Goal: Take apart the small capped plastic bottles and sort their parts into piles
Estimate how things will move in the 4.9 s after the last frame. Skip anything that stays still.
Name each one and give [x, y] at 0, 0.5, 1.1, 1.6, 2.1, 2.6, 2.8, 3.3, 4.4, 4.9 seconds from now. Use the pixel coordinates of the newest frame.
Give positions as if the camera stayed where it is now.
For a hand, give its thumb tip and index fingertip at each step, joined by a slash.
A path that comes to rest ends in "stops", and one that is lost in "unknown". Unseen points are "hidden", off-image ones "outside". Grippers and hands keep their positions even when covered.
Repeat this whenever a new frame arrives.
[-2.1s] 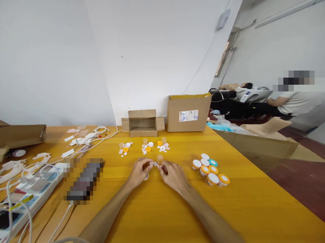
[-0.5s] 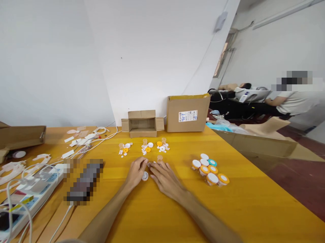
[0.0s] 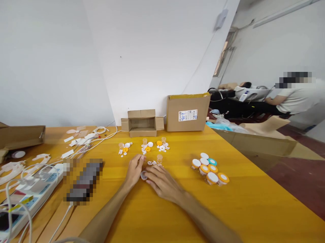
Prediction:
white round lid: [144, 175] [149, 173] [150, 172] [160, 159] [167, 160] stops
orange bottle cap: hidden hidden hidden [151, 174] [151, 174] [152, 172] [153, 167] [155, 166] [153, 170] [154, 170]
left hand: [145, 155]/[146, 161] [148, 158]/[149, 165] [149, 159]/[149, 167] [150, 172]/[151, 170] [149, 175]/[150, 176] [152, 170]/[152, 174] [154, 166]/[152, 170] [152, 166]/[154, 168] [147, 174]/[149, 174] [148, 173]/[150, 175]
right hand: [147, 180]/[142, 179] [150, 176]/[146, 178] [151, 177]/[149, 176] [161, 162]/[160, 165] [168, 163]/[165, 165] [159, 163]/[157, 165] [150, 169]/[148, 165] [152, 169]/[150, 164] [149, 171]/[146, 172] [150, 171]/[147, 173]

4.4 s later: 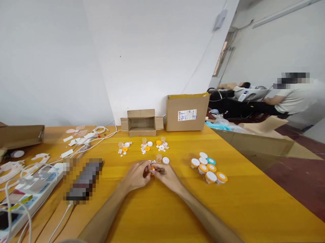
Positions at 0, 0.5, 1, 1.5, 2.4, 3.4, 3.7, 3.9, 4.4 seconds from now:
left hand: [146, 174]/[149, 173] [148, 173]/[149, 174] [146, 175]/[150, 174] [149, 164]/[148, 167] [154, 172]/[155, 166] stops
right hand: [149, 171]/[145, 172] [149, 171]/[146, 172] [149, 171]/[146, 172] [150, 173]/[149, 171] [153, 168]/[155, 165] [154, 167]/[153, 171] [155, 169]/[153, 172] [156, 168]/[154, 172] [157, 167]/[155, 170]

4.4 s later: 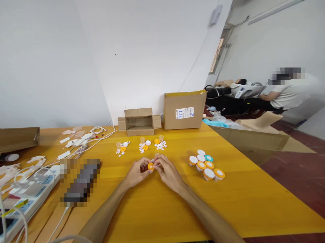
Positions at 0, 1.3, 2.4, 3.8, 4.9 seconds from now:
left hand: [155, 171]/[152, 166] [156, 171]/[152, 166] [157, 173]/[153, 170] [148, 168]/[149, 170] [145, 162]/[146, 167]
right hand: [155, 166]/[154, 169] [155, 167]/[150, 169] [154, 168]/[150, 173] [153, 167]/[150, 170] [149, 175]/[143, 173]

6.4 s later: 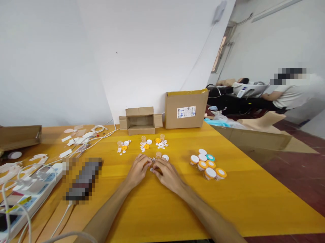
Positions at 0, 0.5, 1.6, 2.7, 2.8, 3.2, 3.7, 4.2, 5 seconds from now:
white round lid: [165, 157] [165, 157] [163, 160] [181, 149] [181, 147] [183, 141] stops
bunch of small white parts: [153, 160] [156, 162] [159, 163] hidden hidden hidden hidden hidden [177, 144]
left hand: [150, 162]/[152, 167] [150, 163]/[155, 166] [168, 168]/[167, 153] [178, 150]/[182, 151] [180, 148]/[183, 149] [183, 143]/[184, 142] [185, 142]/[184, 139] [186, 141]/[186, 137] [173, 139]/[174, 136]
right hand: [154, 170]/[152, 172] [162, 158]/[158, 158] [167, 151]/[164, 152] [182, 158]/[180, 154] [184, 157]/[182, 154] [185, 156]/[184, 152] [185, 156]/[182, 153] [187, 155]/[183, 153] [188, 156]/[183, 153]

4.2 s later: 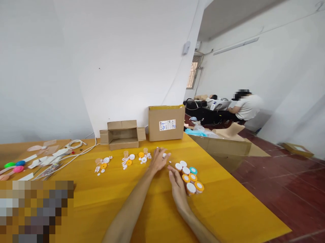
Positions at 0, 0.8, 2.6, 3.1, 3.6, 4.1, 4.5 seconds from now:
left hand: [169, 154]/[168, 151] [156, 153]/[158, 150] [147, 188]/[151, 189] [143, 184]/[147, 185] [135, 181]/[139, 181] [126, 174]/[129, 165] [132, 161]/[136, 159]
right hand: [169, 171]/[166, 168] [170, 171]/[166, 168] [153, 156]/[151, 152] [153, 160]/[150, 158] [152, 164]/[146, 157] [140, 158]/[143, 149] [138, 158]/[137, 153]

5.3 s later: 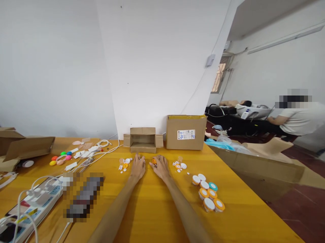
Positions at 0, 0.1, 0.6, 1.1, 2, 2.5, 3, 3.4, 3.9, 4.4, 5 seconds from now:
small bottle with orange and white cap: [196, 180] [196, 180] [196, 180] [196, 180] [196, 180] [196, 180] [196, 180] [187, 181] [176, 184] [164, 186] [155, 186]
left hand: [142, 162]/[145, 160] [142, 162]/[145, 161] [142, 161]/[144, 159] [143, 159]/[143, 154] [142, 166]/[141, 158] [143, 169]/[144, 160] [145, 170]/[146, 161] [145, 171]/[149, 163] [152, 180]/[158, 178] [158, 196]/[160, 187] [155, 188]/[154, 184]
right hand: [151, 163]/[151, 159] [151, 163]/[151, 158] [149, 163]/[149, 159] [149, 159]/[149, 153] [171, 170]/[179, 161] [170, 160]/[180, 155] [169, 157]/[176, 150] [178, 170]/[179, 162] [192, 179]/[189, 173] [163, 188]/[162, 188] [151, 193]/[152, 187]

